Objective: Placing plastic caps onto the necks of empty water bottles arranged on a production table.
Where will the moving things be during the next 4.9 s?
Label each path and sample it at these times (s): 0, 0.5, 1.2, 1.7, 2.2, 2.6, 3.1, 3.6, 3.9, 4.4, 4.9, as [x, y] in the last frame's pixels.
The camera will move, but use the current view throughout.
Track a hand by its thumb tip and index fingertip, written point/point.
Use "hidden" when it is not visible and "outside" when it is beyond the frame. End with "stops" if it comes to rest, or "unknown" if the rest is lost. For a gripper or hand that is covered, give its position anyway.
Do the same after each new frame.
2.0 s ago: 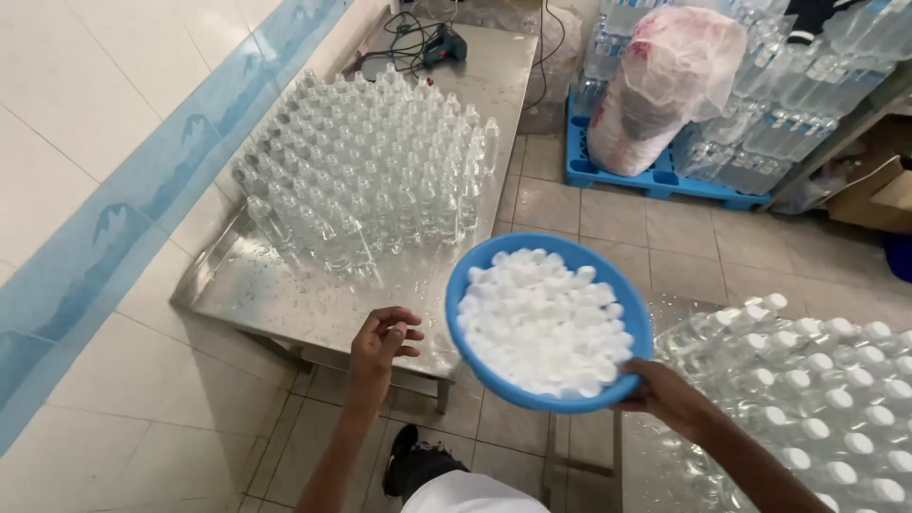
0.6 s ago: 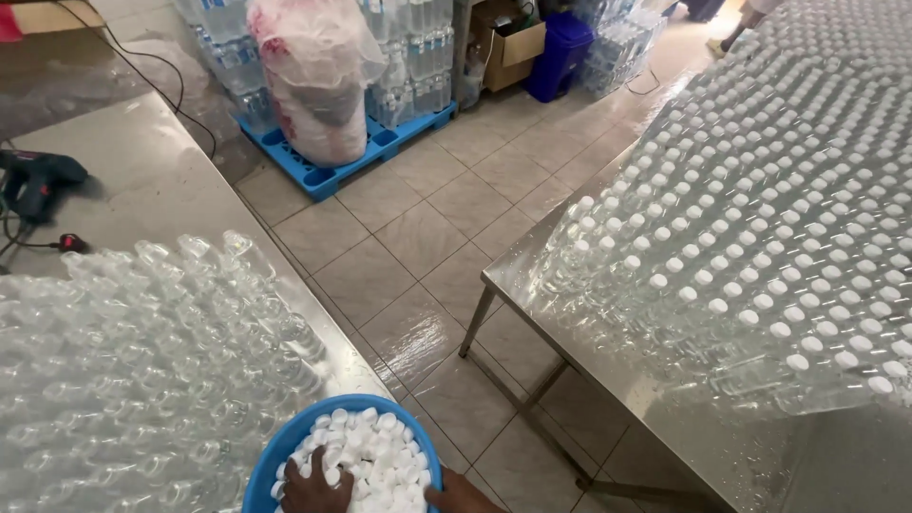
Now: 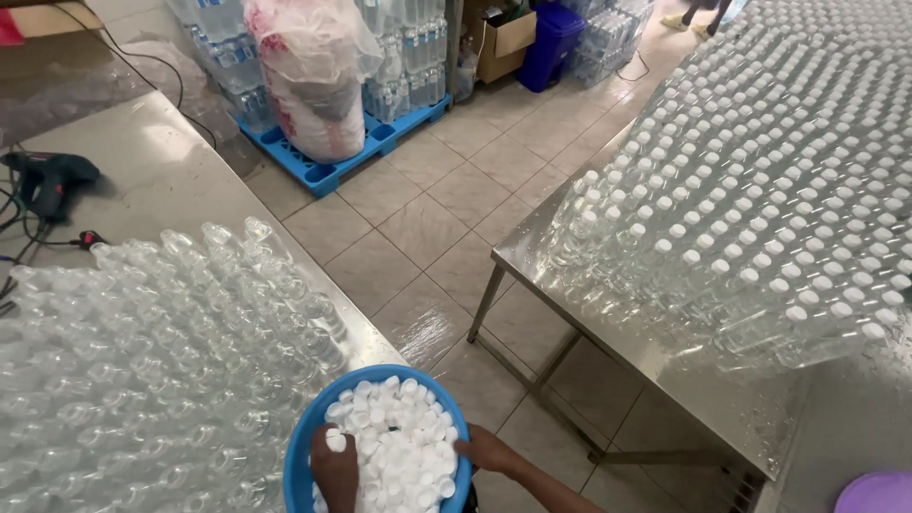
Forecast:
handful of white caps: [336, 440] outside outside outside outside outside outside outside outside outside outside
white bottle cap: hidden hidden hidden hidden hidden hidden outside [255, 375] [251, 373] [262, 376] [244, 380]
left hand: [343, 435]/[335, 425] [341, 486]/[334, 487] outside outside [364, 501]/[357, 499] [344, 491]/[341, 492] outside outside outside [337, 494]/[337, 499] [342, 477]/[344, 480]
right hand: [450, 441]/[443, 432] [377, 484]/[379, 460] [308, 337]/[320, 338] [298, 335]/[303, 335] [303, 337]/[305, 337] [305, 373]/[303, 355] outside [252, 381]/[258, 363] [244, 379]/[259, 366] [257, 379]/[261, 374] [308, 498]/[303, 476]

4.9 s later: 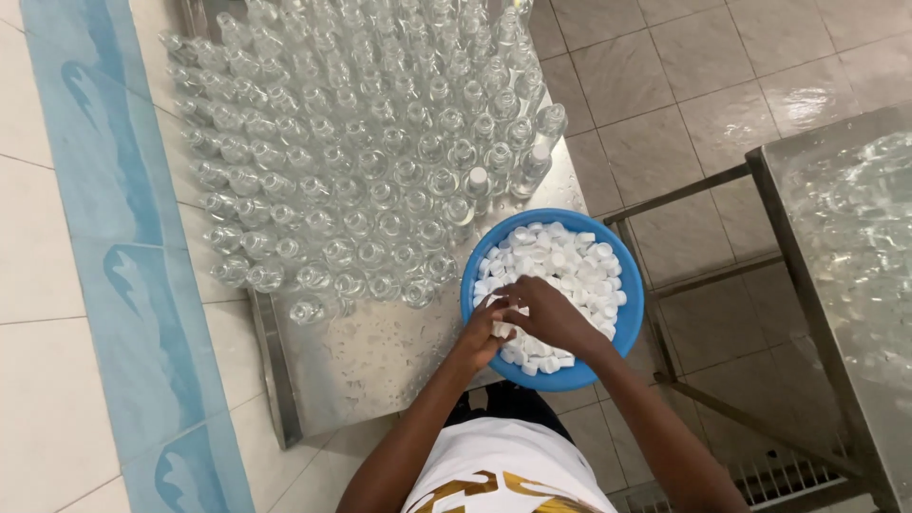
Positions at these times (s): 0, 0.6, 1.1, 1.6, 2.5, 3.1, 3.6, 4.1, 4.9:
handful of white caps: [502, 326] [479, 336] [454, 361] [476, 337] [487, 335] [429, 365] [430, 356] [439, 355] [469, 331]
white bottle cap: hidden hidden hidden hidden [498, 324] [429, 222] stops
left hand: [511, 298]/[507, 299] [488, 315]/[487, 316] [461, 337]/[458, 339] [485, 316]/[483, 316] [495, 311]/[494, 310] [431, 346]/[435, 345] [431, 336]/[434, 336] [442, 334]/[444, 335] [473, 307]/[482, 309]
right hand: [501, 307]/[497, 285] [465, 215]/[466, 193] [450, 196]/[459, 190] [454, 201]/[451, 195] [502, 330]/[493, 312] [425, 228]/[430, 211] [430, 222]/[433, 213] [428, 222]/[425, 220] [470, 355]/[471, 327]

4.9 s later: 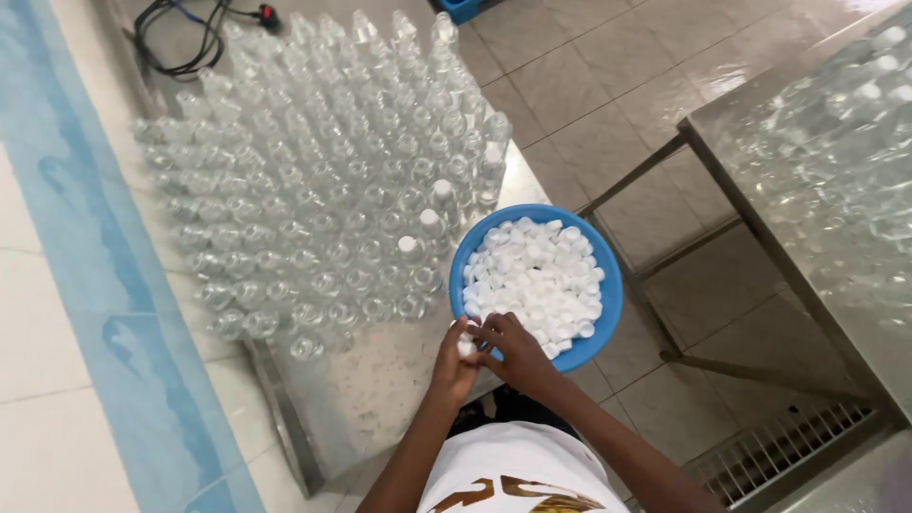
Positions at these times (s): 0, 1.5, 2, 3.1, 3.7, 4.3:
handful of white caps: [466, 341] [437, 362] [449, 366] [422, 392] [431, 379] [419, 401]
left hand: [465, 316]/[474, 317] [432, 346]/[438, 347] [448, 346]/[451, 347] [418, 376]/[424, 367] [430, 359]/[435, 358] [417, 368]/[431, 376]
right hand: [470, 359]/[466, 334] [415, 273]/[417, 271] [459, 366]/[450, 344] [402, 297]/[403, 297] [428, 332]/[428, 307] [443, 381]/[432, 373]

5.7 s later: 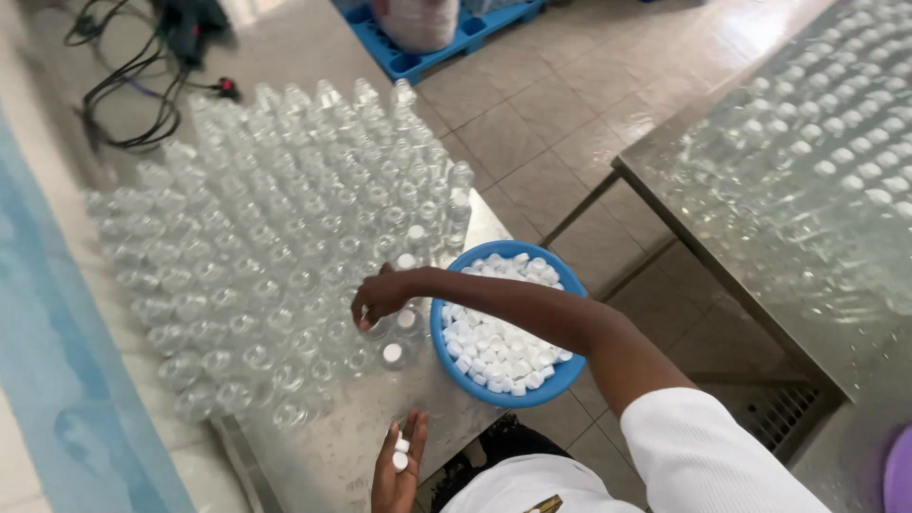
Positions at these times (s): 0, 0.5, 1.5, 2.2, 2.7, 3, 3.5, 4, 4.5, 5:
handful of white caps: [400, 455] [404, 423] [402, 465] [397, 463] [390, 445] [403, 465] [381, 481] [377, 503] [368, 476] [401, 453]
white bottle cap: hidden hidden hidden hidden hidden [402, 437] [324, 365] [317, 361] [322, 356] [321, 365]
left hand: [394, 424]/[407, 415] [392, 398]/[404, 406] [396, 436]/[400, 434] [389, 434]/[394, 429] [377, 419]/[397, 401] [393, 421]/[421, 410] [381, 448]/[382, 456] [367, 465]/[369, 483] [356, 450]/[370, 452] [401, 419]/[401, 401]
right hand: [364, 327]/[366, 327] [360, 329]/[351, 319] [360, 359]/[354, 344] [354, 358]/[355, 352] [359, 367]/[352, 353] [422, 434]/[403, 420] [329, 375]/[320, 356] [321, 366]/[321, 360] [326, 364]/[324, 361] [410, 442]/[398, 426]

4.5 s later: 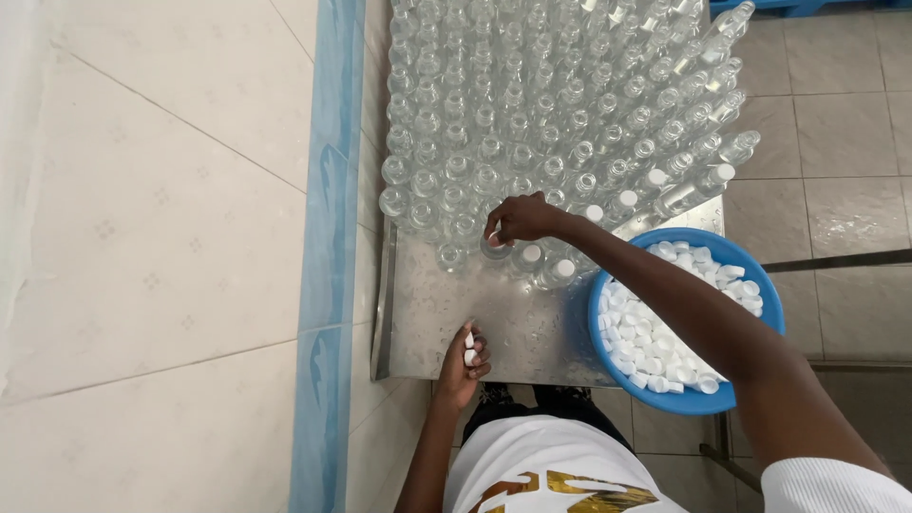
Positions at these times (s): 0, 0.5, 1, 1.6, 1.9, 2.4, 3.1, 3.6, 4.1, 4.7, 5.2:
handful of white caps: [470, 351] [512, 355] [472, 357] [455, 357] [451, 334] [473, 326] [446, 257] stops
white bottle cap: hidden [528, 341] [524, 220] stops
left hand: [470, 325]/[479, 334] [529, 330]/[530, 315] [477, 328]/[486, 324] [457, 336]/[461, 332] [460, 334]/[452, 317] [473, 322]/[478, 301] [436, 324]/[442, 307] [441, 263]/[439, 249] [503, 309]/[501, 305] [598, 305]/[605, 302] [628, 334]/[642, 311]
right hand: [489, 243]/[487, 239] [523, 352]/[520, 333] [520, 234]/[518, 216] [517, 224]/[517, 218] [518, 222]/[519, 219] [476, 339]/[471, 316] [448, 267]/[446, 250] [450, 253]/[446, 255] [554, 293]/[540, 289] [616, 311]/[634, 278] [679, 357]/[689, 340]

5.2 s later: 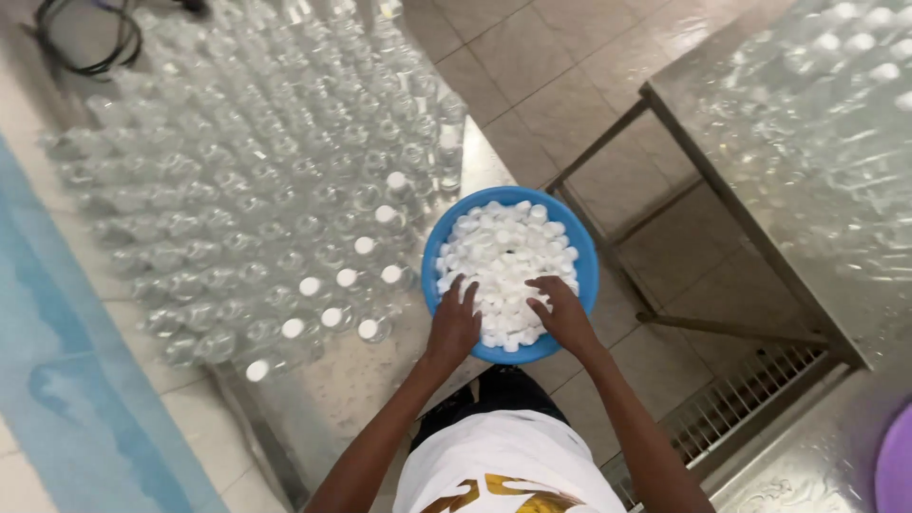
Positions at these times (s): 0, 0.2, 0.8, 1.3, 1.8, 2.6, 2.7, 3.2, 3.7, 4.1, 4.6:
handful of white caps: hidden hidden hidden [468, 284] [459, 316] [382, 392] [379, 388] [376, 386] [365, 415] [338, 464] [335, 492]
white bottle cap: hidden hidden hidden hidden [488, 296] [422, 153] [412, 152] [413, 147] [422, 149] [401, 158] [401, 158]
left hand: [477, 313]/[476, 286] [493, 314]/[479, 259] [504, 246]/[491, 253] [467, 255]/[466, 258] [469, 287]/[472, 290] [386, 361]/[391, 358] [381, 360]/[383, 357] [370, 365]/[379, 360] [356, 387]/[366, 382] [325, 437]/[335, 431] [318, 471]/[325, 462]
right hand: [526, 304]/[526, 284] [523, 323]/[528, 277] [506, 302]/[501, 263] [514, 290]/[508, 255] [489, 306]/[481, 290] [421, 167]/[413, 148] [413, 164]/[406, 148] [410, 149]/[412, 145] [420, 145]/[419, 142] [341, 389]/[341, 382] [338, 382]/[323, 378]

